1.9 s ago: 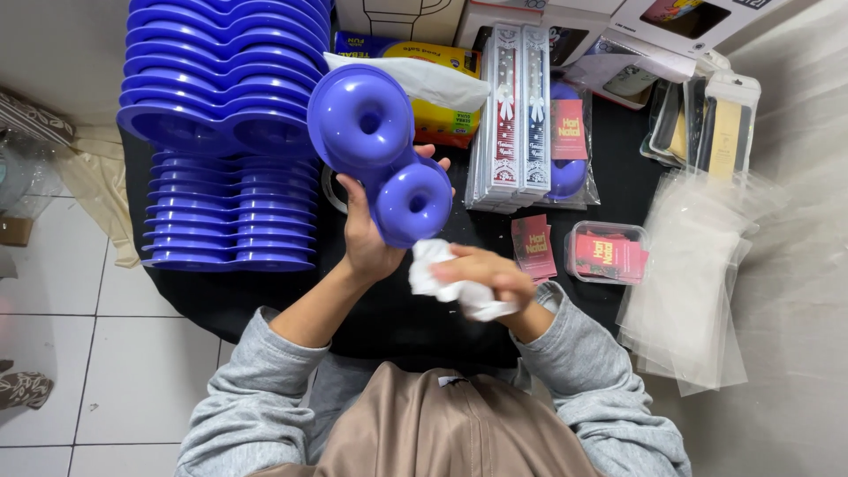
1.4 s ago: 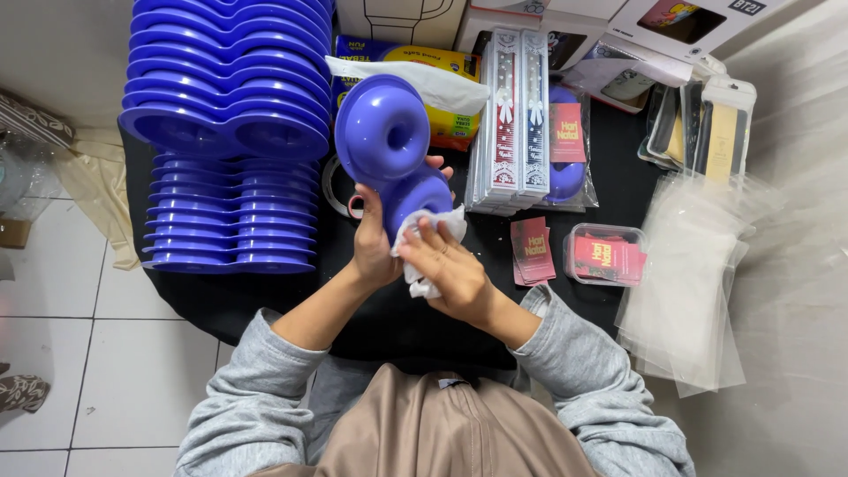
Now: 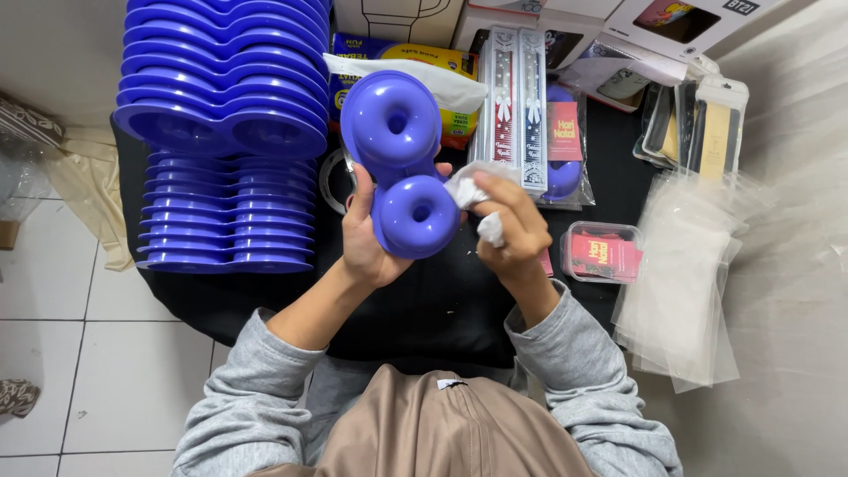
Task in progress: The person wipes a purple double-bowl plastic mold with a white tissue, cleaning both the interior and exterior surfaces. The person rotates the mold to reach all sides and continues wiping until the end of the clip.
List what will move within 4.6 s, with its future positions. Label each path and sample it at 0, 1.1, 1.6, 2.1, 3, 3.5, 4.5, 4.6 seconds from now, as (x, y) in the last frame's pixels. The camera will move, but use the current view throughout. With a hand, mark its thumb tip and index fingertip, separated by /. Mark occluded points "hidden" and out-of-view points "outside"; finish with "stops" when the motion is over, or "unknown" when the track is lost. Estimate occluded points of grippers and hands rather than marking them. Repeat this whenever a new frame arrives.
crumpled white tissue: (476, 196) (436, 249) (485, 216) (451, 214) (433, 218) (463, 229) (443, 198) (457, 193)
left hand: (355, 161)/(438, 158) (368, 172)/(443, 162) (370, 172)/(440, 159) (370, 175)/(432, 158) (378, 171)/(452, 174) (364, 178)/(439, 168) (363, 172)/(430, 156) (366, 181)/(422, 169)
right hand: (487, 211)/(471, 208) (435, 303)/(408, 285) (486, 227)/(485, 214) (445, 233)/(428, 225) (407, 278)/(393, 229) (472, 289)/(454, 245) (427, 254)/(413, 217) (461, 223)/(453, 181)

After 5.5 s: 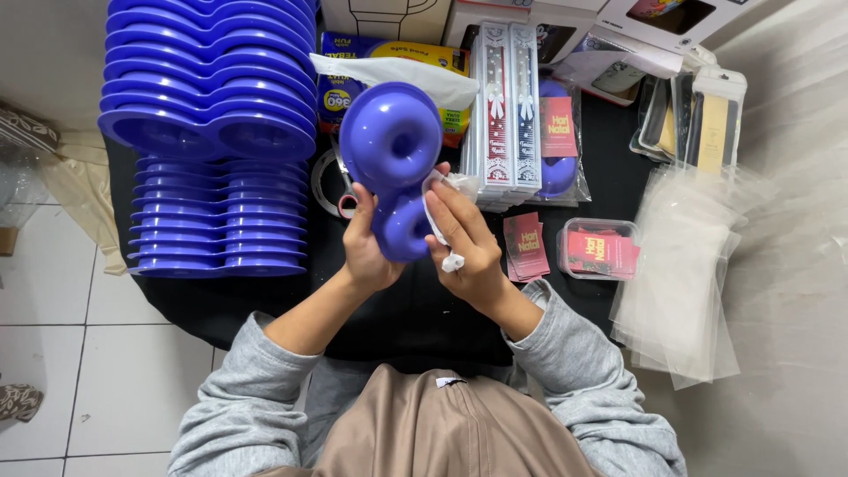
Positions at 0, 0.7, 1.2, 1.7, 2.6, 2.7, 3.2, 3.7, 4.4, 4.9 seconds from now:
purple double-bowl plastic mold: (398, 176) (411, 187) (428, 206) (430, 211) (440, 239) (444, 242) (440, 227) (443, 228) (451, 234) (448, 235)
crumpled white tissue: (444, 209) (538, 211) (481, 184) (519, 190) (469, 197) (470, 196) (531, 206) (494, 190) (552, 205) (534, 217)
left hand: (357, 176)/(425, 157) (362, 179)/(452, 181) (405, 197)/(462, 202) (391, 193)/(465, 218) (420, 221)/(458, 198) (432, 227)/(469, 196) (406, 224)/(456, 186) (424, 241)/(455, 188) (416, 224)/(469, 193) (408, 226)/(471, 195)
right hand: (429, 240)/(423, 194) (555, 253)/(554, 219) (453, 237)/(441, 191) (526, 210)/(521, 200) (452, 277)/(434, 239) (455, 284)/(432, 233) (549, 200)/(546, 176) (460, 229)/(466, 187) (598, 210)/(589, 188) (550, 210)/(544, 199)

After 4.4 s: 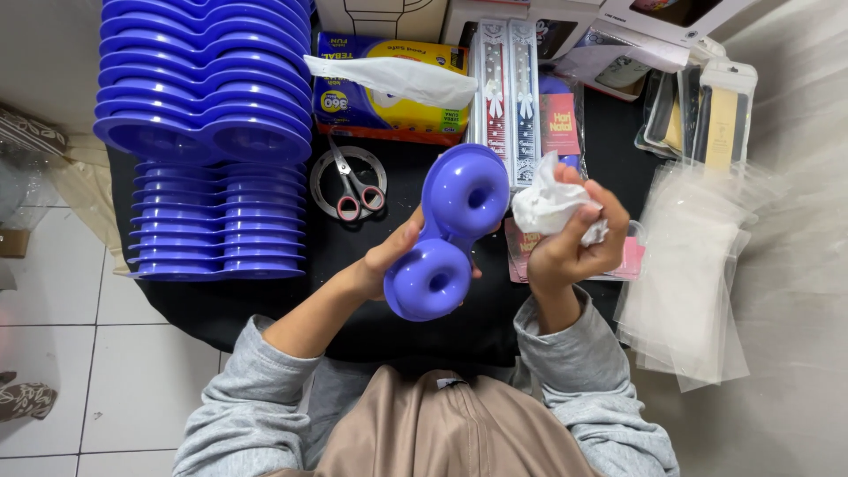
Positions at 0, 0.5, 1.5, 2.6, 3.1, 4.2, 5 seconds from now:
purple double-bowl plastic mold: (447, 235) (443, 236) (444, 231) (443, 233) (442, 227) (453, 263) (439, 243)
crumpled white tissue: (551, 204) (531, 216) (619, 210) (487, 194) (533, 184) (515, 202) (486, 206)
left hand: (410, 225)/(466, 193) (402, 227)/(467, 195) (409, 223)/(467, 194) (411, 239)/(457, 195) (401, 222)/(457, 181) (422, 271)/(478, 243) (401, 226)/(465, 208)
right hand: (598, 209)/(589, 186) (548, 209)/(542, 198) (677, 236)/(660, 226) (488, 210)/(476, 196) (566, 198)/(564, 177) (519, 189)/(504, 179) (494, 232)/(484, 200)

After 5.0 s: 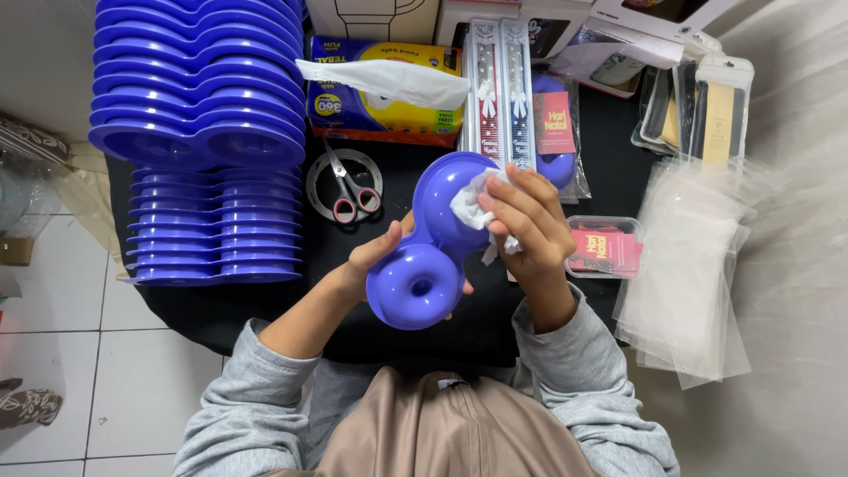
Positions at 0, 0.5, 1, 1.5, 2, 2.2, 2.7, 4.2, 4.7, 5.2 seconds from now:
purple double-bowl plastic mold: (435, 242) (432, 239) (442, 242) (437, 241) (440, 240) (445, 247) (450, 256) (432, 226) (424, 215) (440, 247)
crumpled white tissue: (480, 204) (464, 209) (498, 176) (474, 199) (456, 252) (437, 248) (484, 201) (505, 203) (500, 185) (491, 190)
left hand: (396, 226)/(460, 207) (398, 220)/(457, 199) (405, 233)/(459, 196) (399, 232)/(457, 197) (400, 224)/(456, 200) (413, 248)/(458, 222) (444, 270)/(469, 199) (399, 220)/(452, 179) (388, 207)/(437, 169) (422, 251)/(465, 197)
right hand: (488, 231)/(478, 199) (454, 259)/(447, 233) (511, 188)/(495, 161) (486, 230)/(472, 198) (464, 289)/(455, 261) (454, 272)/(437, 253) (491, 223)/(485, 184) (553, 212)/(558, 145) (497, 183)/(510, 165) (488, 229)/(481, 212)

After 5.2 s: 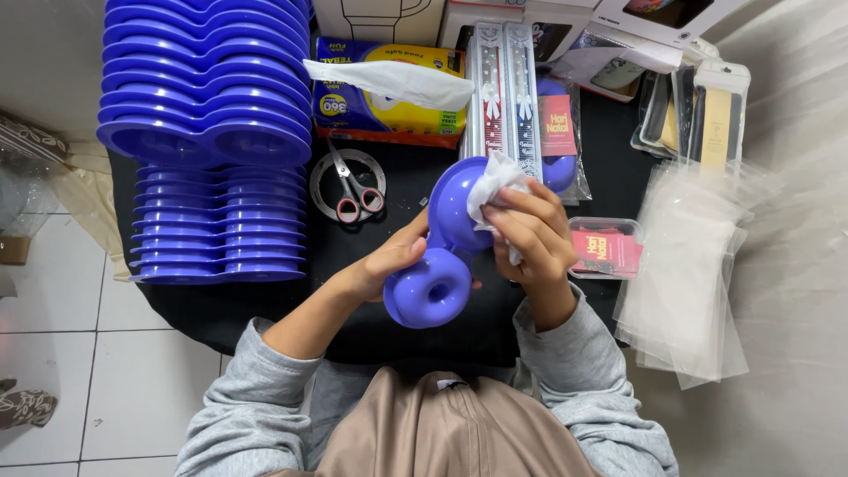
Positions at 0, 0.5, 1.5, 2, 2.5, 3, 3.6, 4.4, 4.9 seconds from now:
purple double-bowl plastic mold: (445, 246) (441, 239) (443, 240) (446, 243) (448, 245) (447, 248) (446, 249) (451, 258) (437, 231)
crumpled white tissue: (496, 191) (487, 192) (526, 193) (522, 195) (529, 180) (494, 171) (471, 186) (481, 201) (513, 198)
left hand: (428, 250)/(470, 198) (419, 245)/(460, 192) (407, 237)/(461, 196) (408, 237)/(463, 195) (409, 241)/(463, 199) (423, 253)/(474, 204) (427, 255)/(465, 208) (433, 270)/(461, 219) (405, 252)/(455, 203)
right hand: (492, 229)/(485, 213) (487, 231)/(476, 210) (548, 250)/(548, 211) (544, 250)/(543, 212) (556, 239)/(559, 190) (506, 216)/(505, 176) (464, 251)/(444, 227) (456, 272)/(442, 241) (498, 212)/(502, 182)

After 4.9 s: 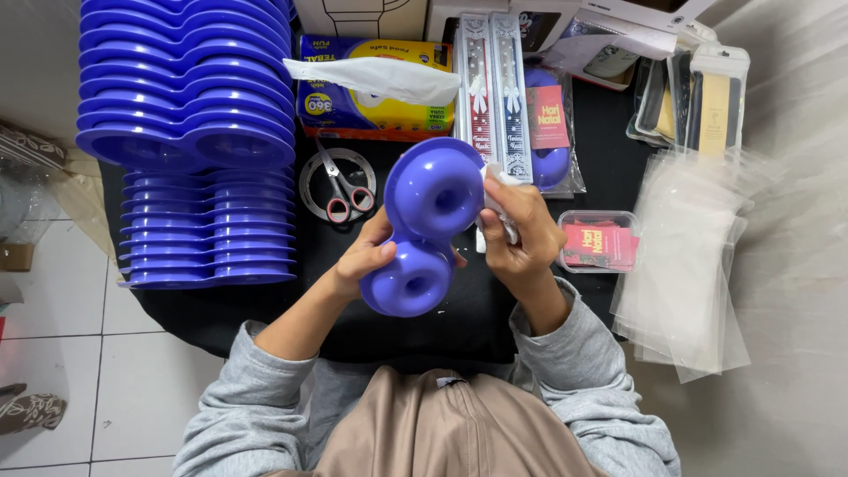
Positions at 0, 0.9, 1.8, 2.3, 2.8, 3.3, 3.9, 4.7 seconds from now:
purple double-bowl plastic mold: (423, 231) (424, 222) (431, 239) (446, 257) (444, 246) (474, 239) (419, 221) (434, 242)
crumpled white tissue: (500, 195) (499, 183) (476, 198) (502, 168) (520, 215) (534, 217) (573, 199) (450, 226)
left hand: (389, 253)/(440, 201) (395, 231)/(421, 169) (409, 250)/(429, 183) (430, 280)/(462, 209) (417, 236)/(434, 176) (474, 301)/(479, 226) (376, 230)/(430, 171) (403, 240)/(450, 172)
right hand: (485, 210)/(488, 179) (519, 187)/(505, 174) (486, 264)/(470, 253) (515, 224)/(494, 184) (526, 199)/(531, 176) (558, 188)/(551, 184) (562, 218)/(648, 195) (458, 240)/(449, 261)

